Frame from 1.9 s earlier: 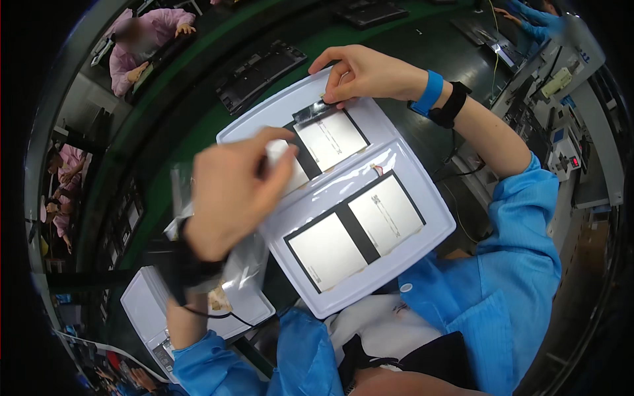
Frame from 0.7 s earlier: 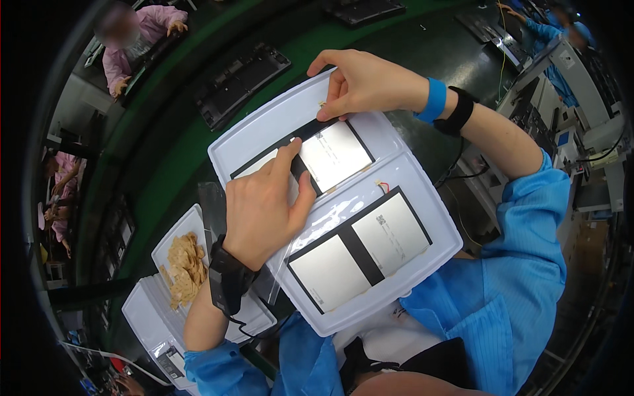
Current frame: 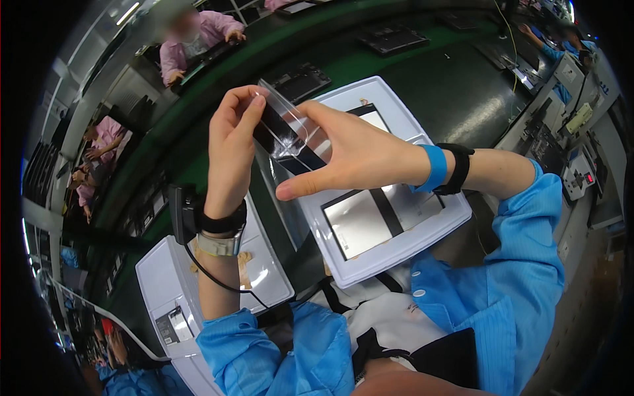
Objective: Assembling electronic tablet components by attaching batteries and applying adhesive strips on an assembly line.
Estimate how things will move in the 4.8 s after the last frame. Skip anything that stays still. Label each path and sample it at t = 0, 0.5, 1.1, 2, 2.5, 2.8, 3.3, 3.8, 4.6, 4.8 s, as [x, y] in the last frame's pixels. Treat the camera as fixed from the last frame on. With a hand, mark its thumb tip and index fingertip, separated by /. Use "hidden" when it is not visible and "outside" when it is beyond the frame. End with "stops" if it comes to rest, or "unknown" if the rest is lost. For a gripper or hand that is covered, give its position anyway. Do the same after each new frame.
clear plastic sheet with black tape strips: [285, 176] [307, 232] [332, 235] [377, 240] [375, 240] [373, 242] [375, 241] [377, 243] [315, 242] [334, 217]
black tape strip: [363, 110] [363, 110] [363, 110] [363, 110] [363, 110] [363, 110] [363, 110] [363, 110] [355, 90] [376, 67]
black tape strip: [289, 134] [304, 174] [328, 171] [400, 175] [398, 175] [397, 168] [397, 174] [399, 171] [403, 155] [437, 102]
white tray holding two silver batteries: [369, 178] [369, 178] [369, 178] [369, 178] [369, 178] [369, 178] [369, 178] [369, 178] [367, 163] [401, 118]
left hand: [255, 99]/[264, 96] [279, 192]/[251, 134] [334, 181]/[320, 171] [375, 232]/[381, 186] [380, 232]/[384, 182] [381, 231]/[379, 189] [380, 232]/[380, 183] [386, 232]/[377, 185] [302, 202]/[284, 223] [319, 138]/[305, 169]
right hand: [289, 188]/[297, 124] [304, 158]/[286, 123] [345, 155]/[337, 127] [407, 162]/[402, 133] [407, 162]/[402, 134] [407, 159]/[402, 127] [402, 163]/[397, 135] [409, 186]/[394, 158] [443, 140]/[442, 126] [465, 97]/[453, 79]

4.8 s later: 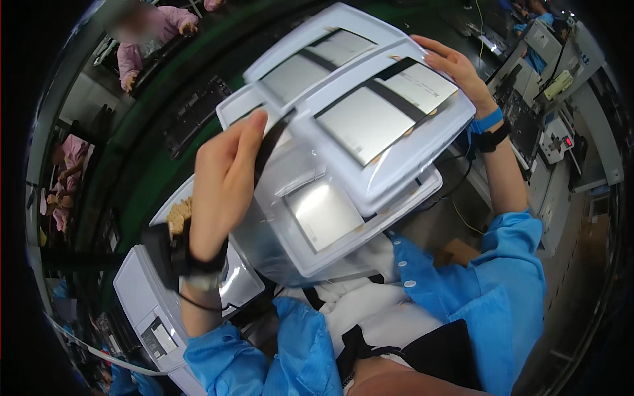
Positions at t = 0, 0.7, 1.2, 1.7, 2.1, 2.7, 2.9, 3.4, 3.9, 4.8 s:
clear plastic sheet with black tape strips: [282, 203] [251, 222] [294, 180] [327, 129] [327, 129] [327, 129] [327, 129] hidden hidden hidden
black tape strip: [325, 38] [385, 40] [387, 37] [387, 37] hidden hidden hidden hidden hidden hidden
black tape strip: [395, 68] [414, 87] hidden hidden hidden hidden hidden hidden hidden hidden
white tray holding two silver batteries: [357, 89] [394, 81] [392, 68] [392, 68] [392, 68] [392, 68] hidden hidden hidden hidden
stack of white trays with silver batteries: [317, 193] [317, 193] [317, 193] [322, 149] [328, 133] [294, 156] stops
black battery with white label: [158, 339] [158, 339] [158, 339] [158, 339] [158, 339] [158, 339] [158, 339] [138, 334] [148, 312] [141, 290]
left hand: [257, 117]/[250, 155] [219, 160]/[233, 181] [211, 112]/[213, 104] [299, 216]/[258, 183] [293, 184]/[265, 157] [115, 248]/[118, 243] [154, 335]/[136, 311] [138, 327]/[119, 328] [137, 309]/[128, 305] [123, 292]/[121, 279]
right hand: [426, 60]/[411, 43] [431, 77]/[430, 67] [279, 124]/[265, 116] [356, 100]/[354, 71] [363, 70]/[356, 58] [85, 242]/[90, 207] [43, 263]/[46, 249] [121, 296]/[121, 290] [134, 266]/[132, 264] [151, 290]/[148, 283]

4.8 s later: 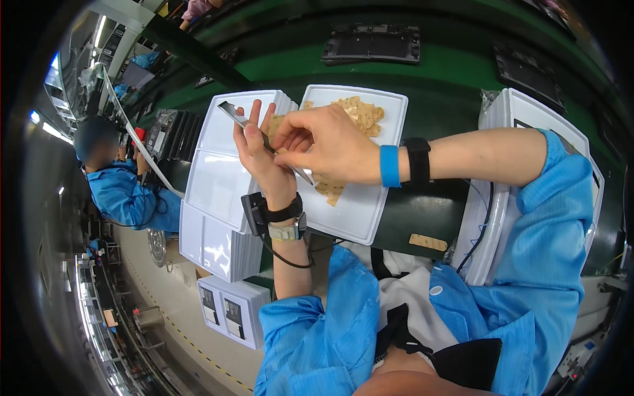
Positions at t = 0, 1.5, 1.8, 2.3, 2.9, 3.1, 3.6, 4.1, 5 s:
black battery with white label: [263, 142] [342, 15] [413, 6] [424, 25] [387, 34] [384, 40] [380, 42] [377, 44] [351, 50]
left hand: [242, 128]/[243, 107] [316, 23]/[308, 5] [344, 54]/[321, 39] [394, 64]/[391, 46] [377, 47]/[373, 36] [369, 55]/[355, 22] [365, 69]/[356, 29] [359, 67]/[348, 31] [363, 66]/[352, 40]
right hand: [282, 157]/[284, 147] outside outside [439, 22]/[443, 4] [408, 38]/[408, 22] [406, 42]/[405, 28] [393, 46]/[397, 31] [390, 58]/[392, 31] [378, 64]/[376, 44]

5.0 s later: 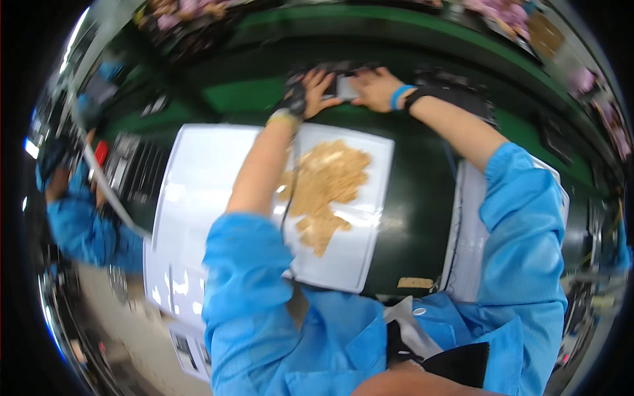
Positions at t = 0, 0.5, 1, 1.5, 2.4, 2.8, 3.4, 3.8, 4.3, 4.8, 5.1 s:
black battery with white label: [337, 87] [322, 92] stops
black battery with white label: hidden hidden hidden [181, 238] [183, 240] [198, 171] [286, 133] [296, 133] [280, 126] [262, 123] [267, 122]
white two-compartment plastic tray: [203, 198] [203, 198] [201, 201] [124, 283] [165, 281] stops
tan adhesive backing strips: hidden hidden hidden hidden hidden hidden [333, 93] [328, 115] [315, 130] [312, 143] [315, 148]
left hand: [340, 102]/[331, 72] [312, 100]/[295, 78] [152, 217]/[150, 218] [142, 307]/[158, 319] [196, 262]/[180, 219] [214, 156]/[194, 134] [291, 103]/[292, 105] [298, 105]/[292, 106] [289, 100]/[288, 95] [260, 97]/[274, 95] [258, 96]/[282, 94]
right hand: [357, 102]/[356, 79] [370, 109]/[361, 92] [362, 137]/[360, 132] [365, 139]/[363, 133] [359, 141]/[354, 135] [318, 130]/[316, 119] [337, 94]/[336, 94] [321, 117]/[320, 112] [318, 129]/[317, 126] [317, 140]/[318, 134] [317, 144]/[317, 141]

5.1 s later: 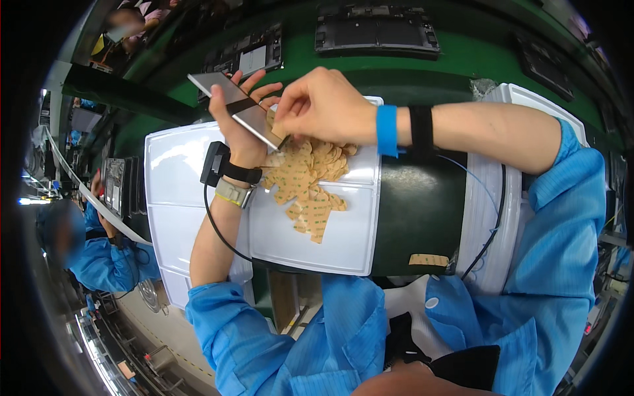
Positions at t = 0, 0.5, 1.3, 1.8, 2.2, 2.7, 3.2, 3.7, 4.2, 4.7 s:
black battery with white label: [239, 107] [190, 80] [403, 3] [375, 22] [363, 31] [362, 31] [339, 35] [279, 65] stops
white two-compartment plastic tray: [186, 204] [186, 204] [186, 204] [186, 204] [186, 204] [186, 204] [186, 204] [186, 204] [193, 201] [169, 296]
tan adhesive backing strips: [278, 129] [308, 166] [314, 166] stops
black tablet chassis: [377, 32] [377, 32] [365, 30] [356, 31] [351, 33] [342, 33] [333, 34] [324, 36] [311, 39] [296, 43]
left hand: [211, 88]/[242, 76] [166, 64]/[206, 46] [333, 44]/[320, 29] [345, 37]/[340, 35] [335, 58]/[317, 11] [327, 62]/[319, 19] [328, 58]/[312, 28] [256, 69]/[245, 53] [146, 219]/[147, 217] [180, 315]/[187, 321]
right hand: [285, 122]/[286, 118] [311, 150]/[308, 146] outside [387, 13]/outside [373, 28]/[375, 12] [379, 57]/[368, 10] [364, 54]/[353, 27] [377, 48]/[363, 36] [357, 49]/[354, 40] [358, 56]/[342, 42]

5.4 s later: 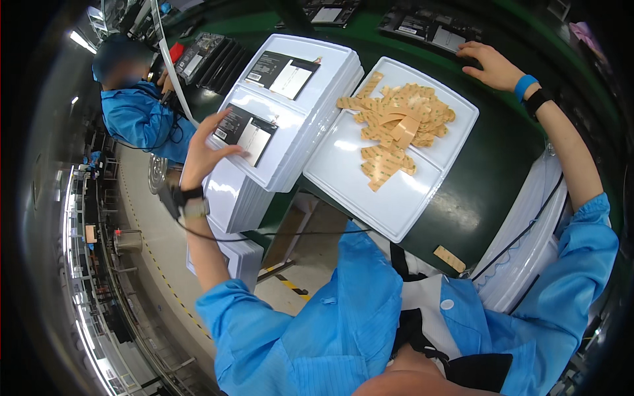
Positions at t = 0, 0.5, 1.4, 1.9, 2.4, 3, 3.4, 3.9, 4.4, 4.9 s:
black battery with white label: [244, 134] [300, 65] [392, 71] [381, 63] [364, 47] [359, 49] [358, 50] [369, 49] [471, 35] [503, 59]
tan adhesive backing strips: hidden hidden [425, 58] [407, 70] [400, 83] [404, 98] [418, 109] [418, 109] [418, 109] hidden
black tablet chassis: [431, 29] [407, 12] stops
black tablet chassis: [576, 108] [576, 108] [576, 108] [576, 108] [576, 108] [576, 108] [555, 105] [526, 86] [514, 75] [514, 75]
left hand: [232, 143]/[221, 113] [317, 43]/[307, 25] [403, 44]/[391, 43] [402, 39]/[391, 39] [378, 25]/[381, 31] [351, 18]/[388, 32] [357, 19]/[387, 31] [375, 16]/[400, 31] [499, 58]/[489, 4] [494, 83]/[498, 58]
right hand: [469, 69]/[463, 54] [417, 30]/[409, 27] [425, 52]/[424, 49] [417, 65]/[416, 59] [412, 78]/[410, 70] [426, 98]/[423, 90] [557, 85]/[556, 77] [544, 105]/[558, 112] [511, 22]/[506, 13] [542, 58]/[547, 52]

